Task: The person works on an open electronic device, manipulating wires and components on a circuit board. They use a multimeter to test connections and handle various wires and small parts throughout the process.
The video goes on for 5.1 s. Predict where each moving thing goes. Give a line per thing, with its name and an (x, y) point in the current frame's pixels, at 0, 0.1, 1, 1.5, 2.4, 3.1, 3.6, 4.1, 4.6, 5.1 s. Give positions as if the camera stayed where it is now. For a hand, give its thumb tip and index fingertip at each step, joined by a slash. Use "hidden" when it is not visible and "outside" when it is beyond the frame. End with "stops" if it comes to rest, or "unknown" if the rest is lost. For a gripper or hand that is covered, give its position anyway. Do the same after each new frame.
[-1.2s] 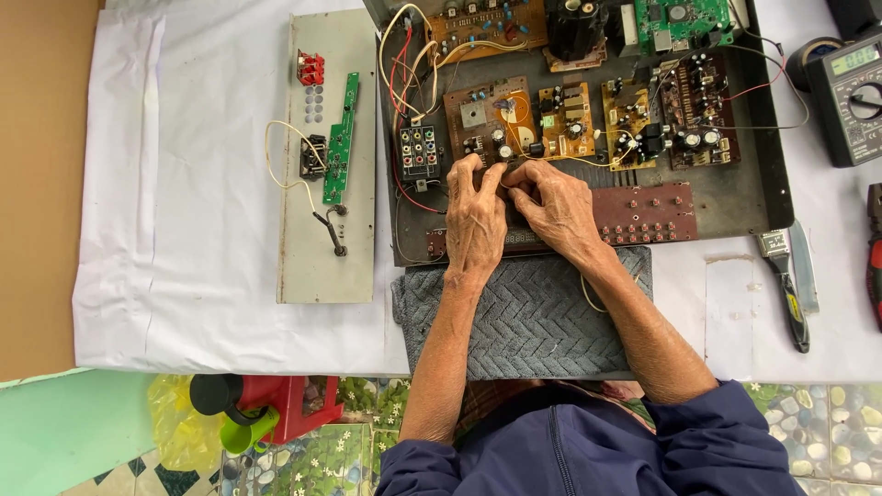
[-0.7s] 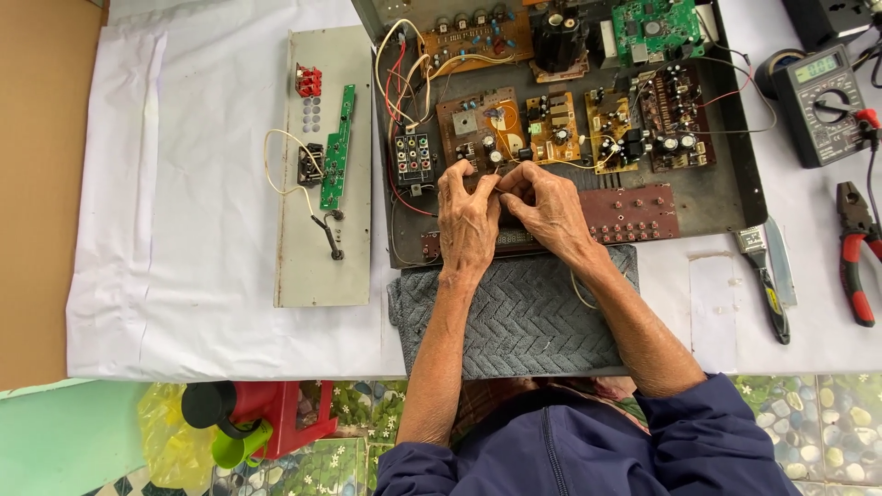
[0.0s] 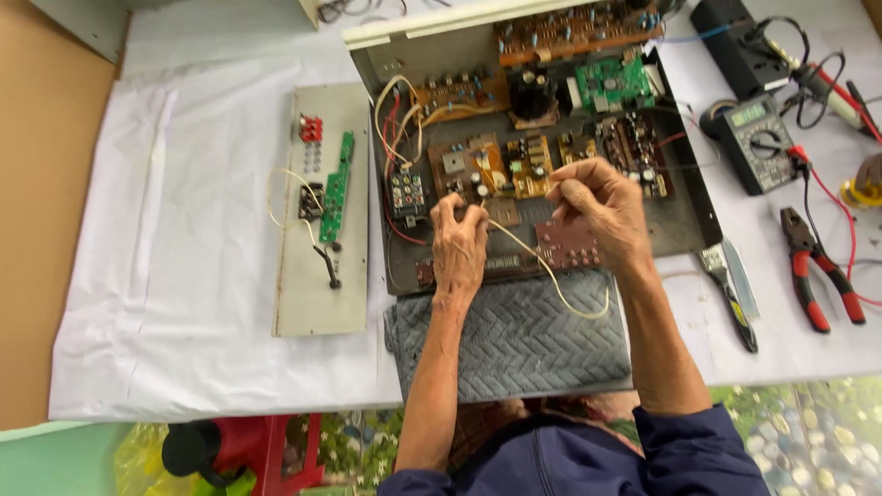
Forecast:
long cream-colored wire: (543, 265) (542, 256) (537, 252) (537, 252) (545, 240) (543, 239) (531, 245) (543, 239) stops
left hand: (479, 214)/(481, 215) (479, 216)/(476, 215) (481, 216)/(479, 213) (499, 223)/(495, 207) (499, 218)/(492, 223) (500, 220)/(495, 220) (454, 204)/(459, 197) (508, 224)/(510, 218) (515, 231)/(503, 231) (516, 227)/(505, 231)
right hand: (565, 179)/(561, 173) (573, 205)/(565, 202) (613, 313)/(603, 303) (627, 264)/(624, 257) (618, 277)/(619, 269) (610, 284)/(607, 276) (619, 249)/(620, 246) (630, 200)/(631, 196) (633, 190)/(633, 189) (610, 185)/(629, 163)

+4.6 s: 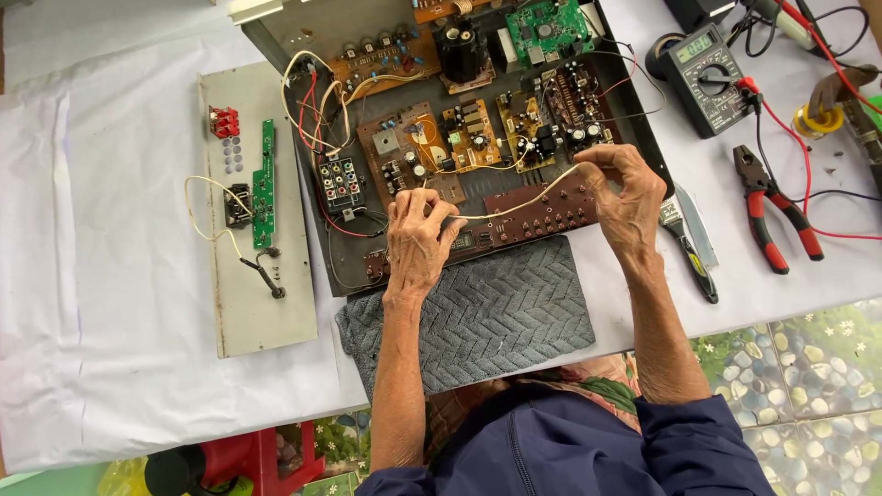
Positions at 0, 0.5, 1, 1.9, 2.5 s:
long cream-colored wire: (496, 214) (495, 217) (495, 185) (498, 187) (489, 194)
left hand: (463, 217)/(450, 219) (463, 213)/(452, 219) (447, 199)/(439, 209) (437, 195)/(438, 194) (392, 194)/(403, 190)
right hand: (578, 158)/(579, 157) (555, 156)/(571, 129) (565, 150)/(580, 128) (576, 141)/(583, 138) (577, 142)/(585, 136)

